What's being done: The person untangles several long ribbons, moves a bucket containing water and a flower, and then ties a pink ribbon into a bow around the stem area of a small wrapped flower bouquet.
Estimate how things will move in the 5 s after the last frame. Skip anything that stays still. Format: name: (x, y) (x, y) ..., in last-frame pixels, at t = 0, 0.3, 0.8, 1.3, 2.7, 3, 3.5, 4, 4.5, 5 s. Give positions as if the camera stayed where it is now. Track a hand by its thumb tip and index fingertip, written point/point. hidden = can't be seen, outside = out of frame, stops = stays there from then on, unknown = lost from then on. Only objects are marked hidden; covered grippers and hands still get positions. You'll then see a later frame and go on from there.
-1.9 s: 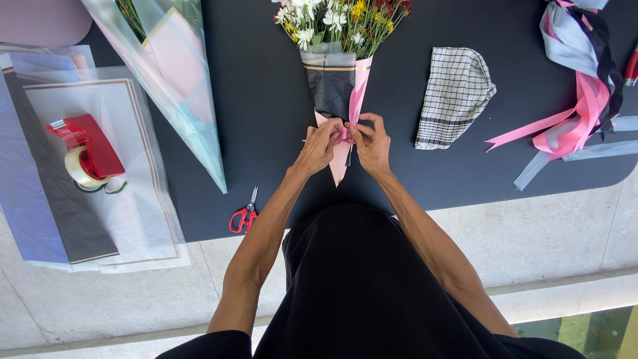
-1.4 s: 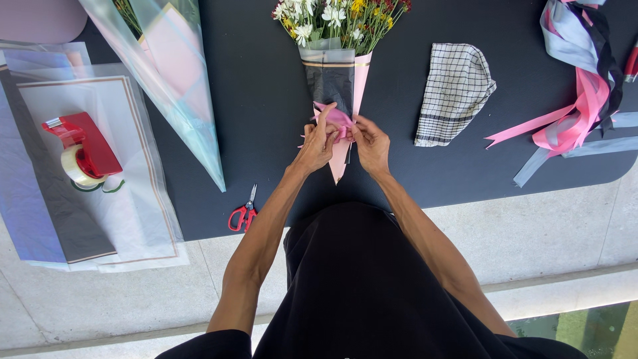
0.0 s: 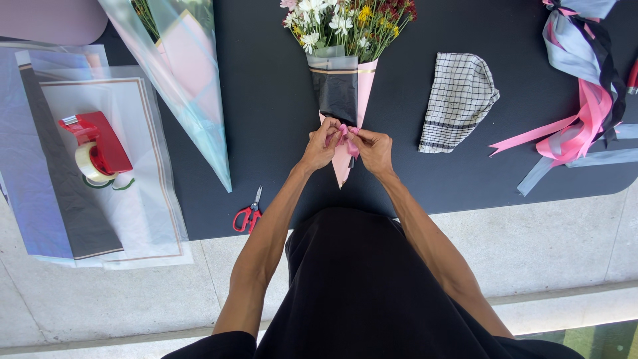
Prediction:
pink satin ribbon: (346, 134) (348, 133) (345, 131) (346, 133) (344, 134) (342, 135) (339, 136) (341, 134) (337, 139) (336, 144)
left hand: (343, 132)/(346, 130) (341, 132)/(343, 130) (343, 133)/(345, 131) (343, 134)/(345, 133) (345, 136)/(346, 128) (343, 138)/(346, 121) (355, 149)/(350, 123) (345, 139)/(344, 133) (347, 150)/(347, 134) (343, 145)/(344, 135)
right hand: (347, 133)/(348, 124) (355, 132)/(353, 130) (349, 133)/(343, 123) (347, 131)/(353, 125) (344, 132)/(345, 123) (345, 136)/(340, 129) (343, 133)/(342, 124) (346, 133)/(345, 126) (349, 143)/(340, 141) (348, 149)/(345, 149)

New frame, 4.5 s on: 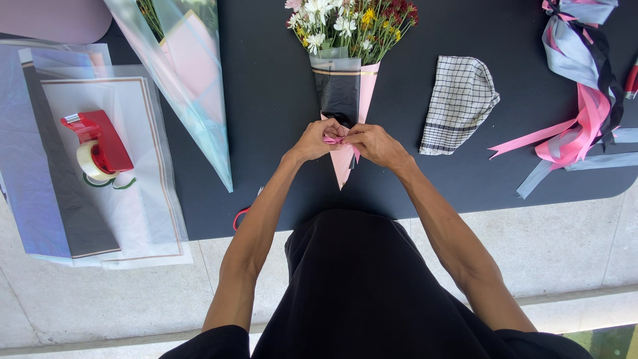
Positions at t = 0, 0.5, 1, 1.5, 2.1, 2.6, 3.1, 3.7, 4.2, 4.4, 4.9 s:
left hand: (347, 150)/(347, 135) (343, 146)/(344, 136) (341, 142)/(341, 128) (346, 137)/(343, 125) (328, 129)/(323, 128) (323, 125)/(313, 129) (330, 133)/(326, 126) (337, 126)/(332, 123) (329, 132)/(331, 126) (329, 133)/(329, 133) (323, 129)/(323, 129)
right hand: (350, 144)/(340, 142) (348, 149)/(345, 150) (349, 147)/(346, 149) (350, 148)/(348, 150) (356, 151)/(356, 151) (355, 152)/(354, 152) (338, 164)/(349, 158) (348, 156)/(353, 158) (352, 152)/(352, 146) (355, 153)/(352, 150) (356, 153)/(355, 152)

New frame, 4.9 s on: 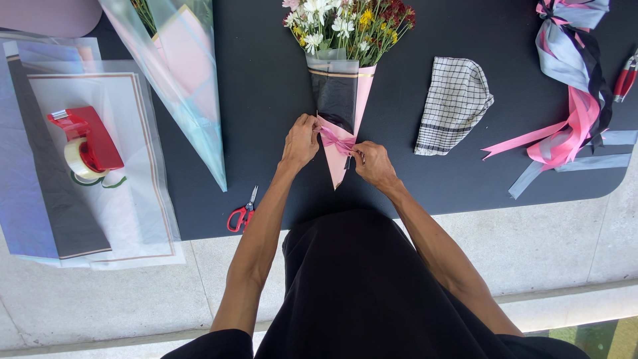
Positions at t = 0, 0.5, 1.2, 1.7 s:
left hand: (319, 128)/(319, 128) (315, 135)/(317, 119) (314, 123)/(313, 114) (314, 119)/(311, 112)
right hand: (353, 152)/(351, 151) (354, 156)/(360, 148) (348, 158)/(358, 150) (359, 145)/(368, 136)

